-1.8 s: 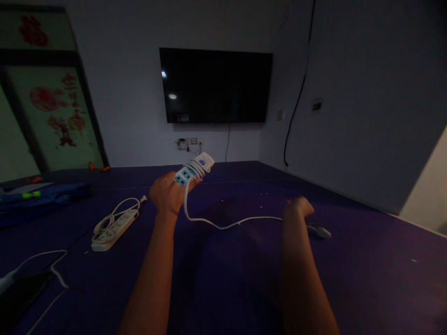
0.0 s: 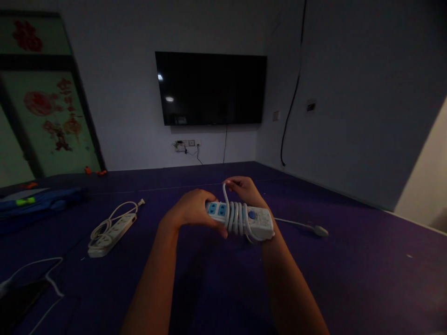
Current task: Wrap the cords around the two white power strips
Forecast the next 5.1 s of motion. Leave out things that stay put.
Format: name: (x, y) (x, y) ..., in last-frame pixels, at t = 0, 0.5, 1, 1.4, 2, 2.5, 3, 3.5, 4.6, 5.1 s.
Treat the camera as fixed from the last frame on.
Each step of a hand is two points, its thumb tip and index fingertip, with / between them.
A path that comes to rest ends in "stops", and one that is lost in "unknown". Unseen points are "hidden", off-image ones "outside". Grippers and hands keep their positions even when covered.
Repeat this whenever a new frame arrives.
white power strip with blue sockets and cord: (237, 218) (226, 187) (199, 162) (179, 164) (189, 176) (219, 186) (228, 196) (248, 218) (226, 172) (172, 164)
left hand: (226, 234)/(215, 217) (220, 208)/(208, 196) (194, 169)/(197, 181) (185, 171)/(178, 181) (195, 185)/(178, 190) (222, 196)/(204, 196) (231, 216)/(212, 201) (239, 243)/(221, 218) (225, 195)/(210, 183) (183, 174)/(165, 183)
right hand: (224, 181)/(224, 188) (225, 185)/(224, 180) (212, 176)/(210, 182) (212, 188)/(213, 193) (208, 182)/(210, 190) (224, 172)/(219, 178) (226, 172)/(222, 177) (239, 184)/(236, 190) (222, 180)/(222, 186) (213, 196)/(216, 203)

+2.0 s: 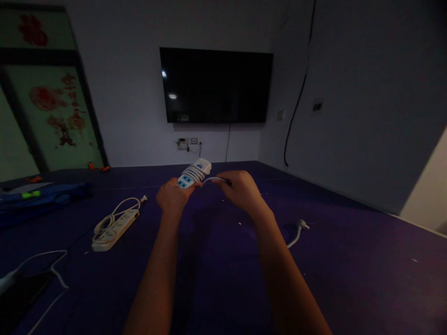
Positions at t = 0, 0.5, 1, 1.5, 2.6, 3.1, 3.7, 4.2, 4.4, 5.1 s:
white power strip with blue sockets and cord: (193, 174) (223, 185) (232, 195) (253, 218) (231, 171) (177, 161) (184, 167) (177, 165) (183, 164) (218, 174)
left hand: (199, 183)/(181, 187) (227, 194)/(207, 194) (234, 215)/(215, 199) (244, 242)/(226, 216) (230, 193)/(215, 181) (187, 171)/(169, 180) (189, 172)/(184, 182) (175, 165)/(178, 177) (184, 168)/(181, 179) (216, 185)/(205, 180)
right hand: (213, 180)/(214, 188) (229, 171)/(224, 176) (231, 171)/(227, 175) (244, 183)/(241, 189) (227, 179)/(226, 185) (217, 194)/(219, 202) (223, 188)/(217, 191) (223, 186)/(218, 189) (223, 180)/(221, 187) (235, 171)/(230, 172)

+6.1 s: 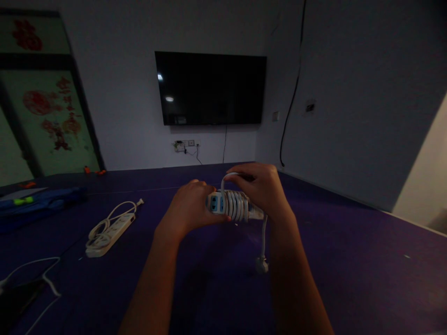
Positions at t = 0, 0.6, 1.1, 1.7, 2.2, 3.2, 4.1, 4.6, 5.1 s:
white power strip with blue sockets and cord: (235, 205) (242, 223) (220, 170) (178, 157) (180, 166) (235, 216) (221, 172) (221, 172) (198, 160)
left hand: (228, 219)/(215, 202) (226, 238)/(215, 213) (214, 188)/(195, 162) (178, 164)/(162, 163) (185, 174)/(163, 169) (229, 233)/(221, 206) (217, 192)/(197, 168) (219, 190)/(201, 169) (205, 174)/(179, 166)
right hand: (227, 176)/(225, 179) (220, 184)/(222, 191) (211, 182)/(214, 192) (203, 196)/(201, 203) (207, 186)/(204, 193) (231, 179)/(227, 182) unknown

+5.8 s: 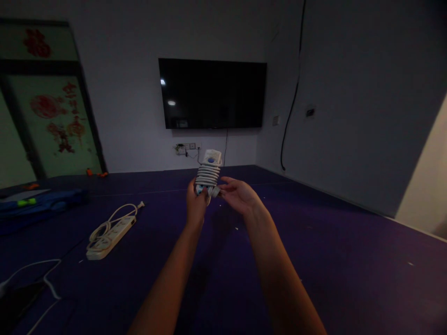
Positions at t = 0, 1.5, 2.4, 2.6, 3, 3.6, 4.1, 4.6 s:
white power strip with blue sockets and cord: (209, 173) (263, 205) (264, 214) stops
plain white power strip with cord: (112, 236) (112, 236) (112, 236) (112, 236) (112, 236) (114, 233) (141, 235) (207, 254)
right hand: (223, 189)/(219, 175) (265, 215)/(273, 211) (271, 209)/(284, 216) (282, 208)/(287, 216) (265, 179)/(263, 186) (238, 227)/(235, 229) (235, 231)/(232, 232) (230, 236)/(228, 231)

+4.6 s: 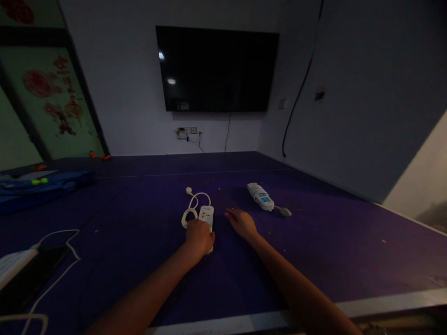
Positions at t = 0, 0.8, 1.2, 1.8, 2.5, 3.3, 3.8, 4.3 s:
left hand: (214, 233)/(205, 230) (185, 209)/(187, 206) (184, 209)/(187, 200) (203, 189)/(202, 181) (196, 180)/(205, 174) (204, 189)/(205, 181) (202, 187)/(204, 180) (200, 184)/(205, 182)
right hand: (226, 215)/(225, 211) (191, 217)/(189, 211) (194, 215)/(193, 213) (203, 189)/(203, 186) (210, 175)/(208, 172) (212, 174)/(211, 178) (215, 170)/(213, 175) (209, 178)/(205, 174)

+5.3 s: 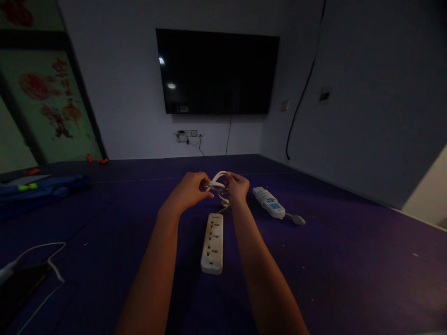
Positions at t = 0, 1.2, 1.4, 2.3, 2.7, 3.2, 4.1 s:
left hand: (212, 197)/(211, 189) (211, 187)/(206, 185) (208, 178)/(202, 182) (199, 170)/(193, 179) (207, 171)/(201, 170) (212, 175)/(214, 159) (197, 183)/(200, 181)
right hand: (227, 173)/(225, 173) (233, 177)/(233, 176) (232, 180)/(235, 172) (220, 212)/(214, 203) (221, 188)/(233, 199) (214, 185)/(211, 188) (221, 180)/(222, 187)

